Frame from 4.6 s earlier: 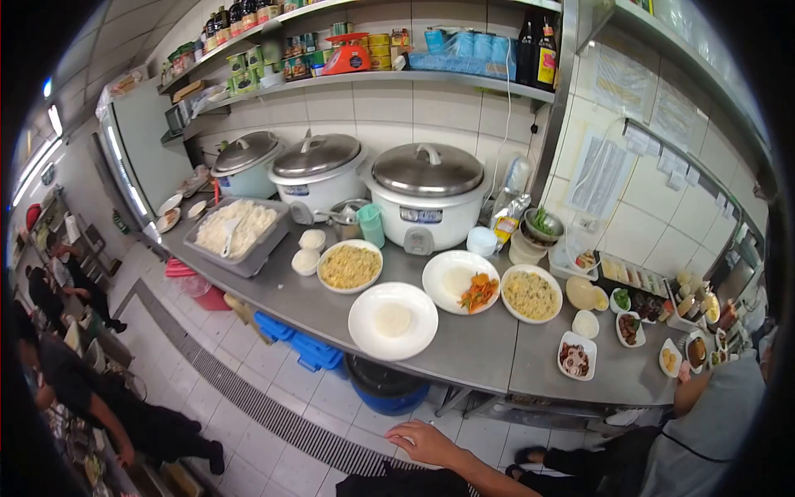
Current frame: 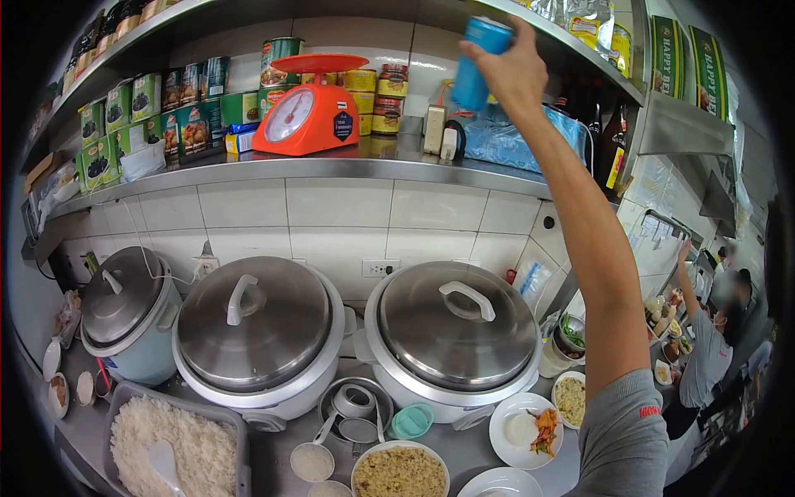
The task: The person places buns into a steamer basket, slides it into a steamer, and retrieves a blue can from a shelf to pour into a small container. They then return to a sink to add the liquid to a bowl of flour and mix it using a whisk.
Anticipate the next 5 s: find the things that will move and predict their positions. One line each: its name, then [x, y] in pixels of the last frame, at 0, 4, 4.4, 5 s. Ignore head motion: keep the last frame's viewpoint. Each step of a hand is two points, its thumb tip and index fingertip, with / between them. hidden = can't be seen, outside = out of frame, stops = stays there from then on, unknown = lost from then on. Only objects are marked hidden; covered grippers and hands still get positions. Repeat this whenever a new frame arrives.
blue drink can: hidden hidden [522, 96] [643, 407]

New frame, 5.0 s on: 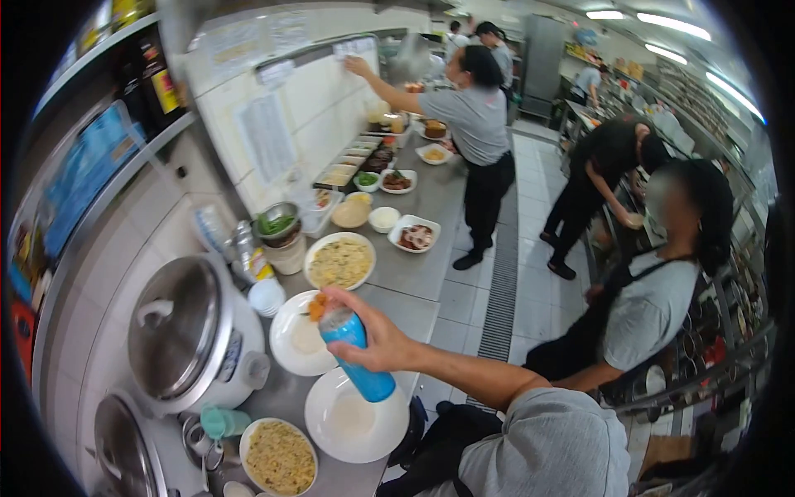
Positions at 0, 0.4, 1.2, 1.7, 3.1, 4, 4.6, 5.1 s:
blue drink can: [250, 296] [464, 337] [520, 286] [505, 290] [546, 194] [570, 170] [570, 142] [562, 123]

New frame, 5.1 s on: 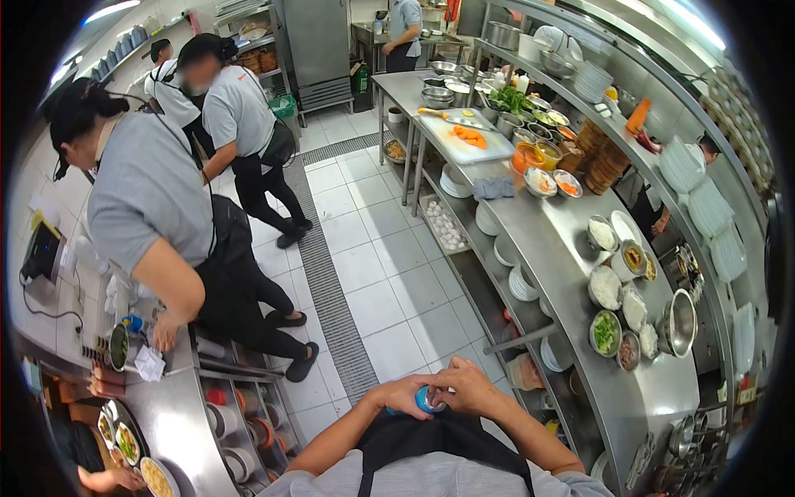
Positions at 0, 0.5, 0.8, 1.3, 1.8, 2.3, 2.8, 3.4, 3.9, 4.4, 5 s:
blue drink can: [422, 400] [358, 247] [340, 191] [308, 139] [269, 126] [250, 100] [258, 77] [293, 61] [330, 45] [365, 37] [397, 30]
left hand: [427, 419]/[442, 396] [370, 260]/[376, 242] [352, 201]/[355, 189] [310, 148]/[321, 138] [273, 133]/[277, 128] [256, 105]/[257, 101] [261, 84]/[265, 78] [293, 68]/[298, 65] [331, 44]/[335, 41] [363, 35]/[370, 32] [397, 29]/[401, 26]
right hand: [438, 399]/[418, 382] [377, 240]/[357, 231] [355, 179]/[334, 175] [316, 131]/[305, 129] [273, 118]/[268, 118] [254, 96]/[251, 93] [260, 74]/[258, 71] [295, 57]/[296, 54] [327, 50]/[334, 46] [362, 42]/[369, 39] [396, 34]/[399, 31]

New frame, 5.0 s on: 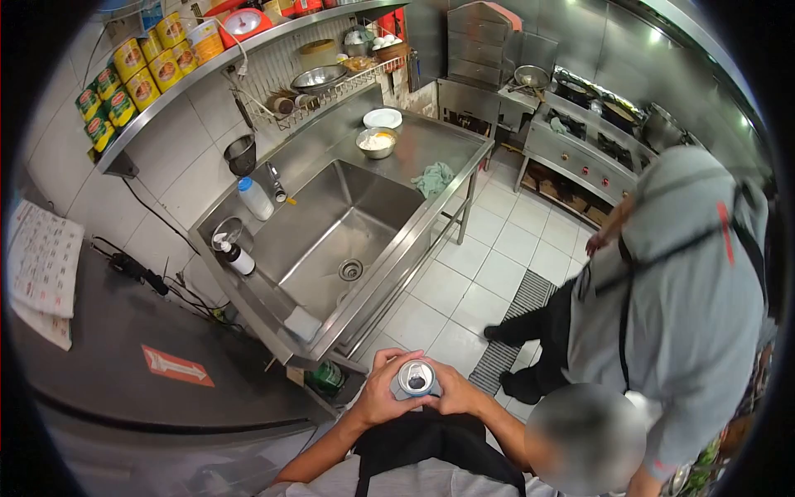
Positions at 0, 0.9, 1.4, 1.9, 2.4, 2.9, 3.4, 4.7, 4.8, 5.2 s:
blue drink can: [415, 380] [427, 148] [398, 124] [380, 120] [378, 129] [399, 127] [381, 121] [398, 117] [397, 116] [387, 191]
left hand: [428, 400]/[420, 352] [356, 282]/[352, 280] [351, 271]/[350, 273] [351, 278]/[350, 278] [351, 276]/[350, 278] [351, 278]/[349, 279] [350, 277]/[349, 280] [440, 302]/[440, 303] [495, 319]/[497, 324] [560, 339]/[559, 343]
right hand: [421, 400]/[412, 361] [428, 162]/[429, 142] [409, 129]/[401, 120] [391, 123]/[381, 116] [391, 130]/[378, 124] [411, 126]/[397, 121] [392, 120]/[383, 116] [399, 126]/[398, 116] [395, 126]/[395, 121] [396, 205]/[376, 197]

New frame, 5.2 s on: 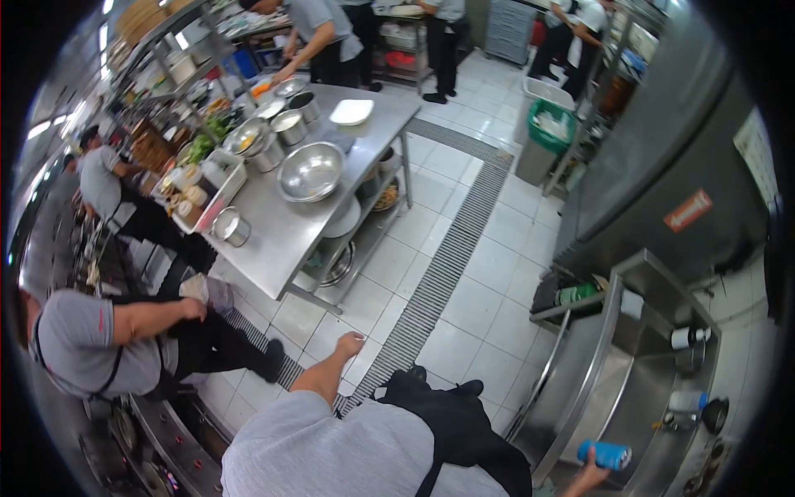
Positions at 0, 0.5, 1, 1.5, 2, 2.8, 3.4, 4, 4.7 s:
blue drink can: [604, 455] [480, 250] [352, 205] [296, 191] [281, 185] stops
clear plastic squeeze bottle: hidden [213, 175] [213, 175] [213, 175] [212, 173] [269, 219] [276, 229] stops
perforated steel bowl: [311, 173] [311, 173] [309, 171] [289, 153] stops
left hand: [364, 343]/[363, 341] [342, 285]/[341, 281] [304, 197]/[293, 205] [236, 175]/[221, 175] [219, 168]/[202, 174] [281, 214]/[257, 225] [282, 220]/[269, 226] [291, 219]/[275, 219] [284, 216]/[271, 218]
right hand: [589, 448]/[606, 449] [465, 269]/[485, 247] [355, 230]/[353, 202] [301, 208]/[301, 186] [297, 198]/[297, 178] [267, 206]/[247, 207] [264, 229]/[259, 218] [276, 220]/[265, 223] [281, 216]/[267, 222]

